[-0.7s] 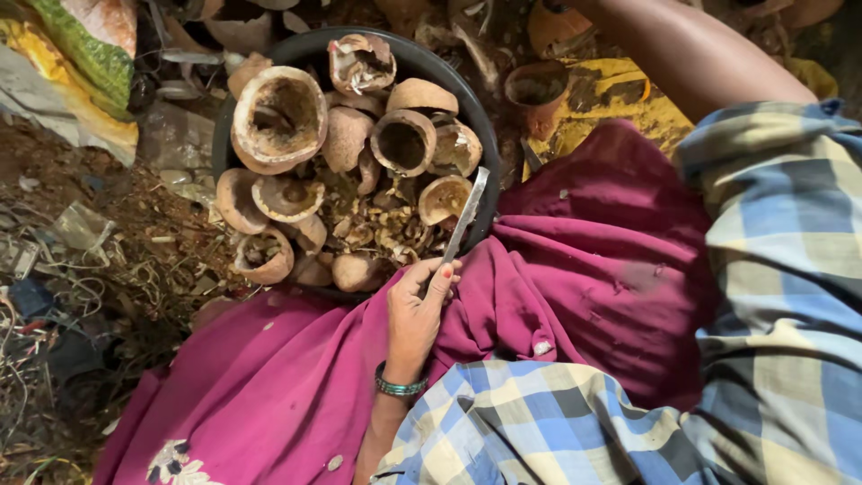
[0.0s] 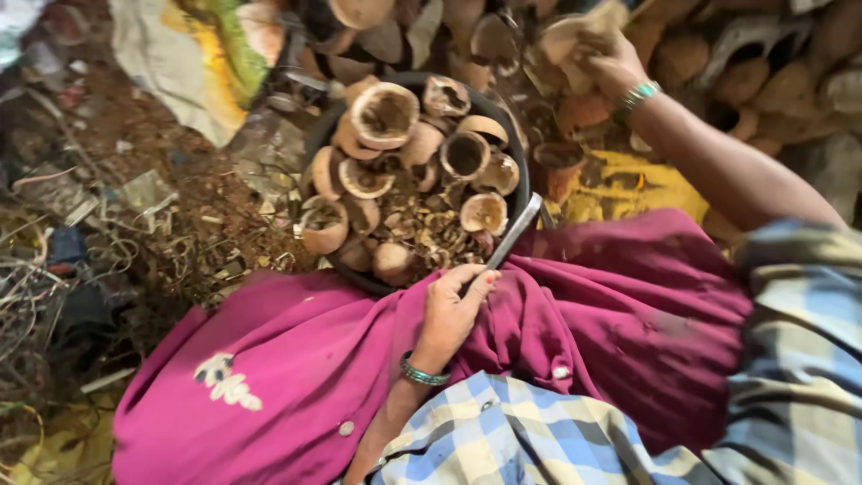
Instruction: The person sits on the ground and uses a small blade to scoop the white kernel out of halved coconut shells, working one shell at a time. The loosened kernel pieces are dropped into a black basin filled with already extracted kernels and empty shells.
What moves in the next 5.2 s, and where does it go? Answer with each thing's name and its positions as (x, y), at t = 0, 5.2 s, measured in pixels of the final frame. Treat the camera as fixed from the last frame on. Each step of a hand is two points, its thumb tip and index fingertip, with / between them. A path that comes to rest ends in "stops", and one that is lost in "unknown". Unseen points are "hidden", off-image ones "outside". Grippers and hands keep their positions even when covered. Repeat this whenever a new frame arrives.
flat metal blade: (513, 234) (415, 269)
shallow pale coconut shell: (576, 34) (661, 212)
left hand: (491, 274)/(494, 273) (441, 309)/(455, 310)

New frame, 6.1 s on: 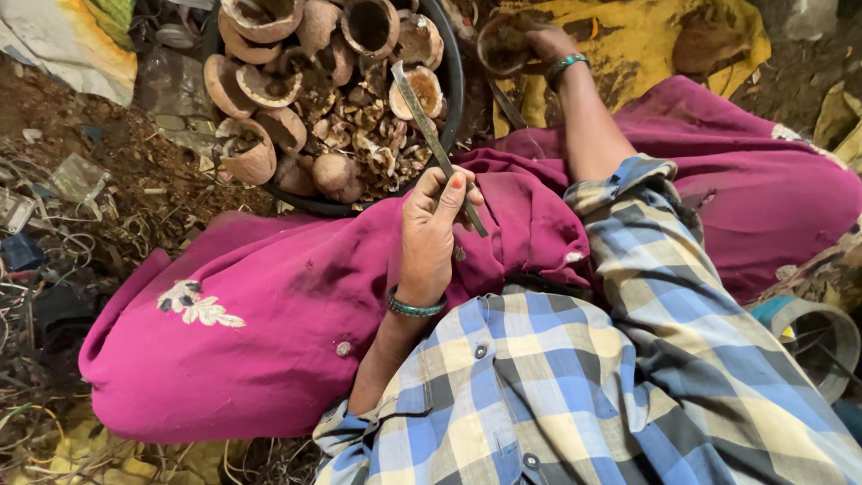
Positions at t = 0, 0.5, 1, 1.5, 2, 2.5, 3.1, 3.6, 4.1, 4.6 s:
flat metal blade: (431, 137) (432, 143) (433, 142) (458, 139) (431, 70) (451, 79) (515, 43) (455, 94) (544, 20) (509, 64)
large orange-brown coconut shell: hidden hidden outside (548, 13) outside (439, 111) (475, 80) (454, 113) (400, 99) (396, 106)
deep reddish-brown coconut shell: (506, 46) (486, 60) stops
left hand: (456, 180)/(471, 182) (458, 183)/(473, 185) (456, 180)/(470, 184) (471, 151)/(486, 154) (439, 124)/(456, 116) (453, 140)/(467, 132) (457, 124)/(475, 123) (409, 112)/(446, 99) (336, 121)/(372, 72) (322, 119)/(359, 70)

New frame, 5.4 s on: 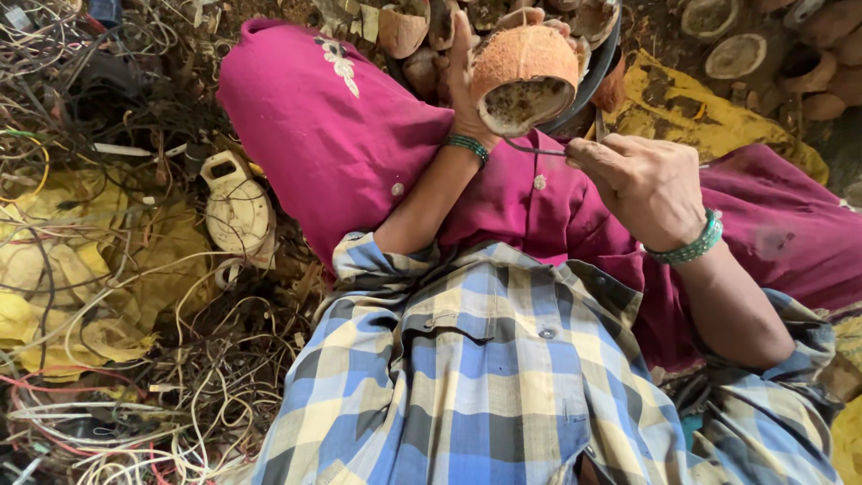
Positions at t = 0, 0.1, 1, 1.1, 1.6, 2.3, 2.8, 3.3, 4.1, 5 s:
flat metal blade: (552, 152) (551, 150) (553, 141) (553, 142) (546, 149) (530, 128) (521, 106) (541, 129) (528, 136) (518, 97)
large orange-brown coconut shell: (524, 78) (527, 83) (532, 87) (533, 88) (541, 97) (526, 79) (509, 60) (523, 74) (530, 86) (500, 60)
left hand: (453, 16)/(539, 17) (458, 15)/(540, 19) (460, 22)/(546, 30) (460, 21)/(549, 30) (470, 38)/(526, 24) (443, 33)/(507, 27) (434, 28)/(480, 10) (456, 27)/(497, 8) (483, 33)/(537, 48) (422, 19)/outside
right hand: (580, 165)/(571, 149) (579, 160)/(570, 145) (574, 155)/(571, 142) (575, 156)/(571, 142) (571, 158)/(562, 151) (547, 140)/(552, 139) (533, 112)/(539, 116) (562, 140)/(567, 141) (552, 144)/(556, 152) (539, 99)/(537, 93)

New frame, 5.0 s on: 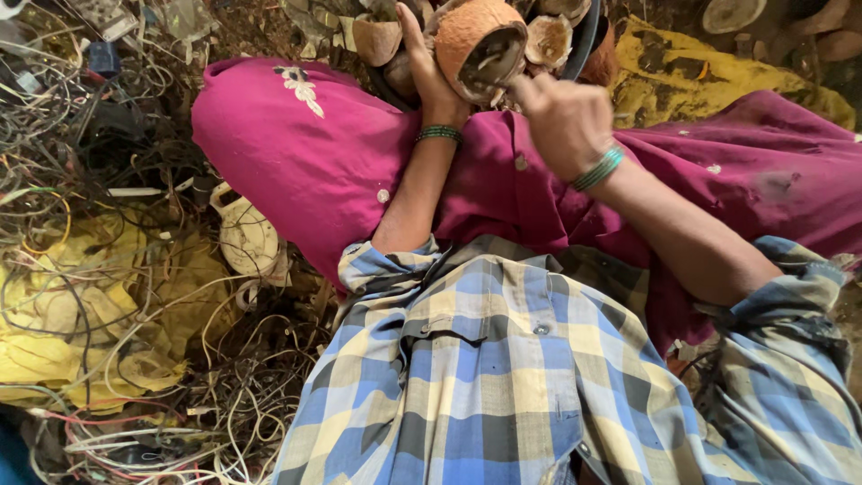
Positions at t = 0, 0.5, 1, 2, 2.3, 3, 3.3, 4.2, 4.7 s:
flat metal blade: (501, 84) (513, 111) (517, 119) (510, 116) (509, 122) (506, 112) (515, 115) (493, 110) (504, 92)
large orange-brown coconut shell: (481, 48) (495, 57) (510, 67) (499, 61) (502, 64) (488, 54) (502, 59) (490, 56) (492, 51)
left hand: (396, 20)/outside (421, 24)/outside (481, 33)/outside (432, 24)/(467, 0) (442, 21)/(502, 21) (407, 22)/outside (428, 17)/outside (415, 20)/(458, 7) (413, 18)/outside
right hand: (523, 82)/(520, 76) (532, 114)/(543, 115) (534, 122)/(547, 124) (525, 118)/(546, 124) (533, 124)/(544, 128) (532, 109)/(543, 128) (535, 121)/(549, 122) (516, 128)/(520, 127) (522, 94)/(538, 104)

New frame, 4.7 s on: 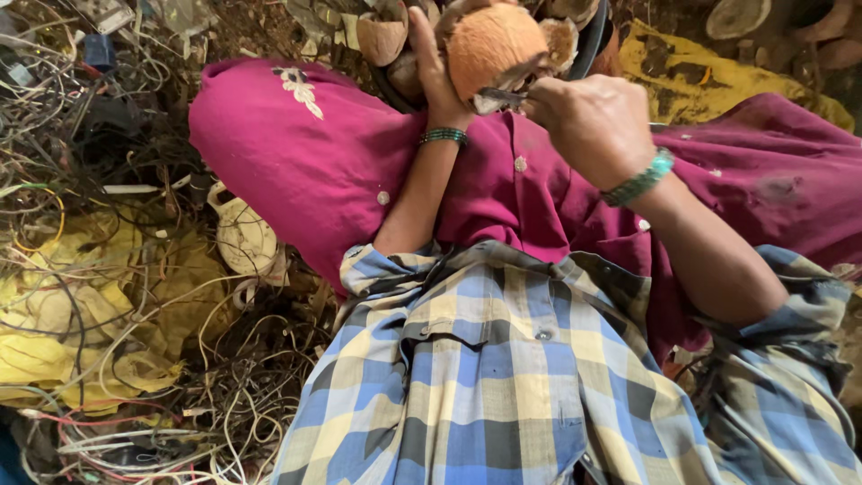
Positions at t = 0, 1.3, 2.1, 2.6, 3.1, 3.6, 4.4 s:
flat metal blade: (509, 97) (488, 101) (484, 102) (484, 86) (498, 99) (482, 111) (504, 90)
large orange-brown coconut shell: (497, 54) (478, 51) (488, 59) (471, 40) (480, 55) (490, 67) (489, 46)
left hand: (418, 20)/outside (396, 19)/outside (419, 26)/outside (395, 9)/outside (411, 20)/outside (405, 21)/(477, 18) (414, 5)/outside
right hand: (527, 100)/(543, 110) (505, 105)/(519, 110) (504, 119)/(511, 115) (486, 87)/(486, 107) (519, 105)/(530, 119) (511, 129)/(512, 123) (532, 97)/(529, 96)

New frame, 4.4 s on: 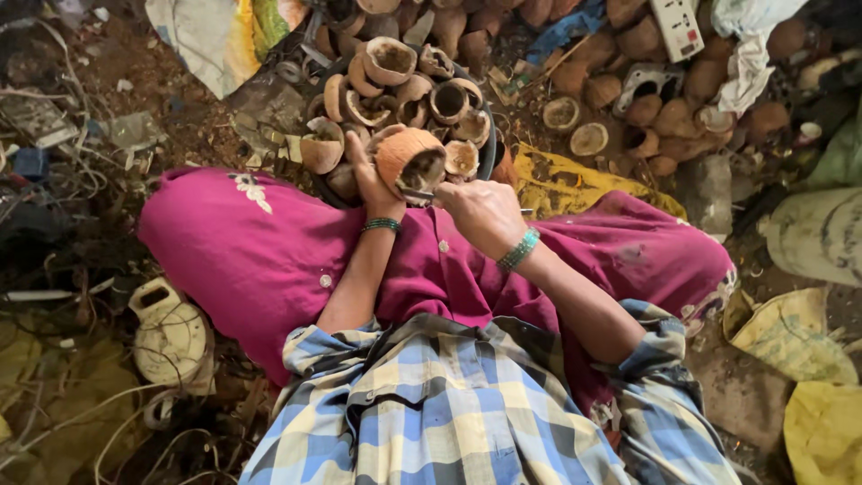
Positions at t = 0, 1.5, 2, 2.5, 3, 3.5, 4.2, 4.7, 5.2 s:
flat metal blade: (424, 195) (436, 173) (431, 218) (431, 214) (429, 223) (421, 210) (417, 181) (432, 211) (423, 204)
large orange-brown coconut shell: (411, 163) (393, 161) (412, 175) (421, 177) (426, 179) (411, 168) (390, 158) (408, 167) (408, 167)
left hand: (347, 133)/(398, 130) (340, 140)/(325, 115) (338, 133)/(374, 108) (364, 139)/(370, 109) (395, 147)/(376, 115) (361, 136)/(385, 143) (314, 142)/(329, 117) (328, 147)/(371, 127) (341, 131)/(399, 134)
right hand: (448, 200)/(445, 200) (459, 187)/(465, 179) (451, 217)/(459, 219) (451, 214)/(457, 214) (449, 224)/(458, 228) (449, 220)/(450, 221) (428, 181)/(439, 186) (453, 215)/(456, 212) (443, 209)/(455, 212)

